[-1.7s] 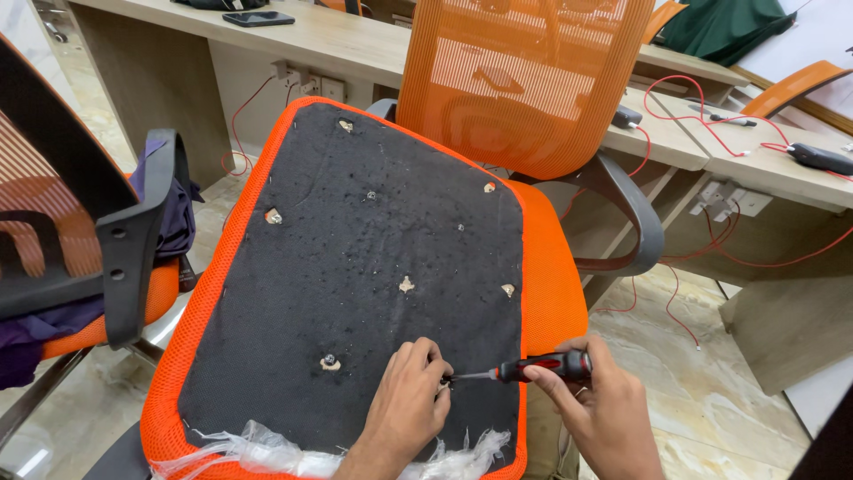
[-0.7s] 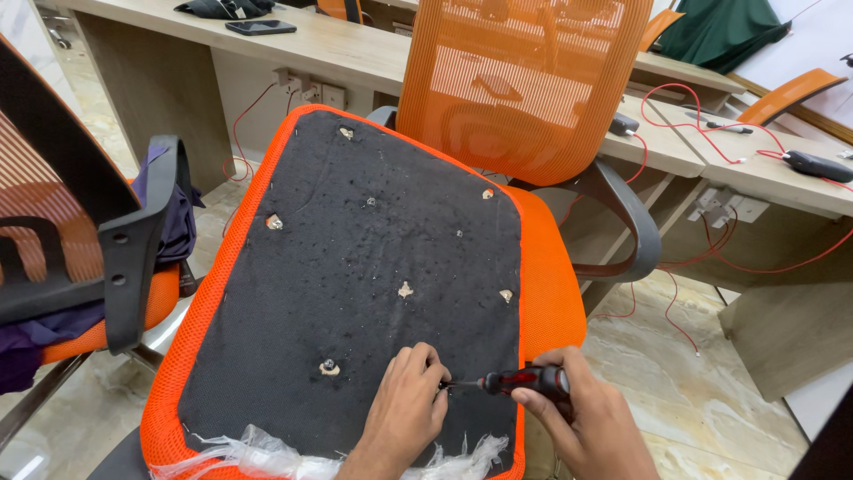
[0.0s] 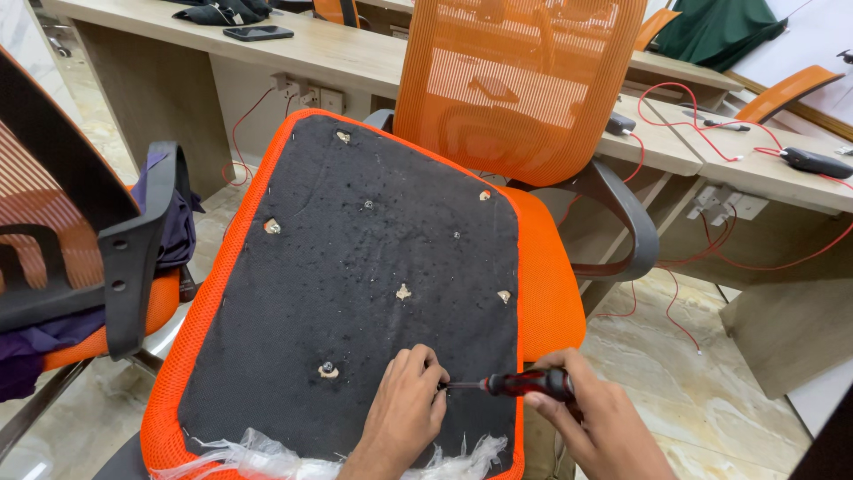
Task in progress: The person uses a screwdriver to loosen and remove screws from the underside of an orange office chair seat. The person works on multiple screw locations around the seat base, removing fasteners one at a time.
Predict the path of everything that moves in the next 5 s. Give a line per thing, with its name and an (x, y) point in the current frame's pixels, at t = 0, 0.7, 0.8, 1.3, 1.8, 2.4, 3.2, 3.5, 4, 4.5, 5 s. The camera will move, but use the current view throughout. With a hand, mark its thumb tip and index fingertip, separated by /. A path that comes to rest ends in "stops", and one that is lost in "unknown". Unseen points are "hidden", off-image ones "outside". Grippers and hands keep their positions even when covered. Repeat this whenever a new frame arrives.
left hand: (443, 393)/(443, 384) (443, 393)/(444, 382) (443, 393)/(443, 383) (443, 393)/(442, 384) (442, 394)/(443, 384) (441, 395)/(442, 384) (440, 387)/(442, 382) (438, 386)/(441, 384) (431, 386)/(440, 381) (411, 348)/(417, 344) (442, 392)/(445, 381)
right hand: (532, 397)/(544, 371) (535, 396)/(546, 362) (543, 383)/(568, 376) (527, 387)/(542, 338) (530, 393)/(554, 378) (529, 397)/(530, 360) (539, 388)/(565, 380) (534, 383)/(561, 374) (526, 390)/(543, 344) (534, 381)/(551, 366) (533, 386)/(553, 346)

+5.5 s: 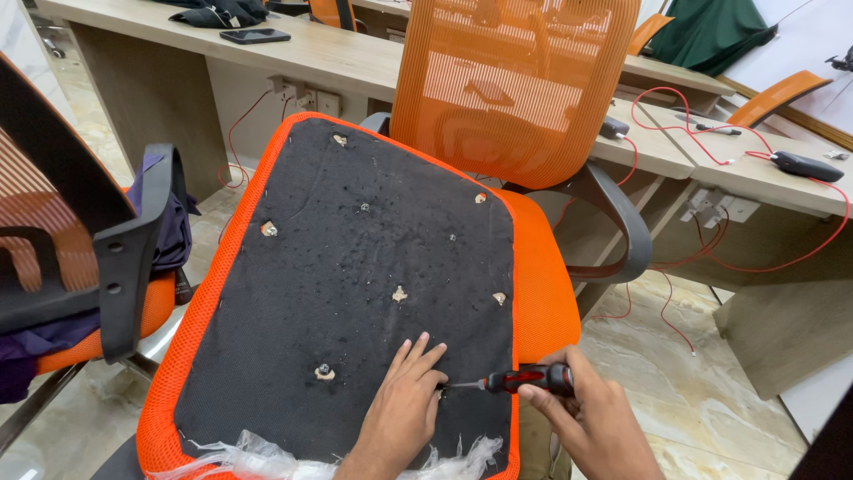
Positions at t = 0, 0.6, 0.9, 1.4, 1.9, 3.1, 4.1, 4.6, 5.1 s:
red and black screwdriver: (514, 381) (515, 380) (519, 379) (520, 379) (519, 379) (545, 368) stops
orange chair seat with black underside: (356, 301) (356, 301) (356, 301) (360, 301) (363, 304) (374, 313) stops
small metal screw: (441, 387) (442, 386) (441, 386) (449, 385) (449, 385) (449, 385) (459, 383) stops
left hand: (438, 390)/(445, 383) (437, 391)/(444, 381) (431, 386)/(444, 374) (272, 294)/(191, 311) (243, 297)/(229, 333) (464, 410)/(462, 372) (461, 398)/(464, 385) stops
right hand: (527, 388)/(547, 382) (527, 389)/(536, 361) (530, 390)/(541, 352) (528, 383)/(544, 357) (526, 382)/(543, 362) (554, 364)/(574, 356) (554, 374)/(569, 344) (552, 375)/(559, 349) (554, 362)/(578, 347)

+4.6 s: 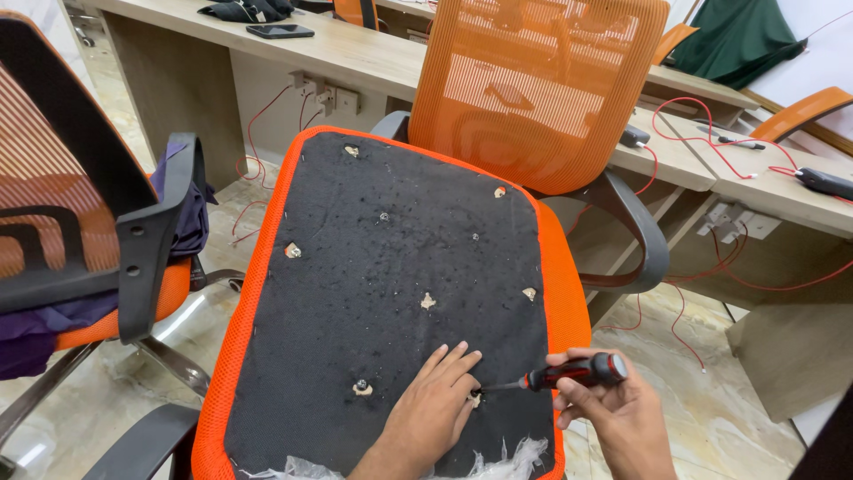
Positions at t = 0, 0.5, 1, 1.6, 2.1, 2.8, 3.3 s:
red and black screwdriver: (554, 376) (560, 376) (558, 373) (554, 374) (555, 382) (560, 385) (524, 395)
left hand: (472, 404)/(474, 393) (473, 405)/(474, 393) (472, 403)/(472, 394) (469, 402)/(471, 392) (472, 405)/(475, 393) (485, 413)/(487, 388) (502, 423)/(484, 414)
right hand: (567, 385)/(575, 359) (569, 371)/(594, 358) (573, 379)/(583, 346) (565, 379)/(572, 354) (566, 384)/(579, 368) (569, 385)/(586, 373) (552, 398)/(545, 370)

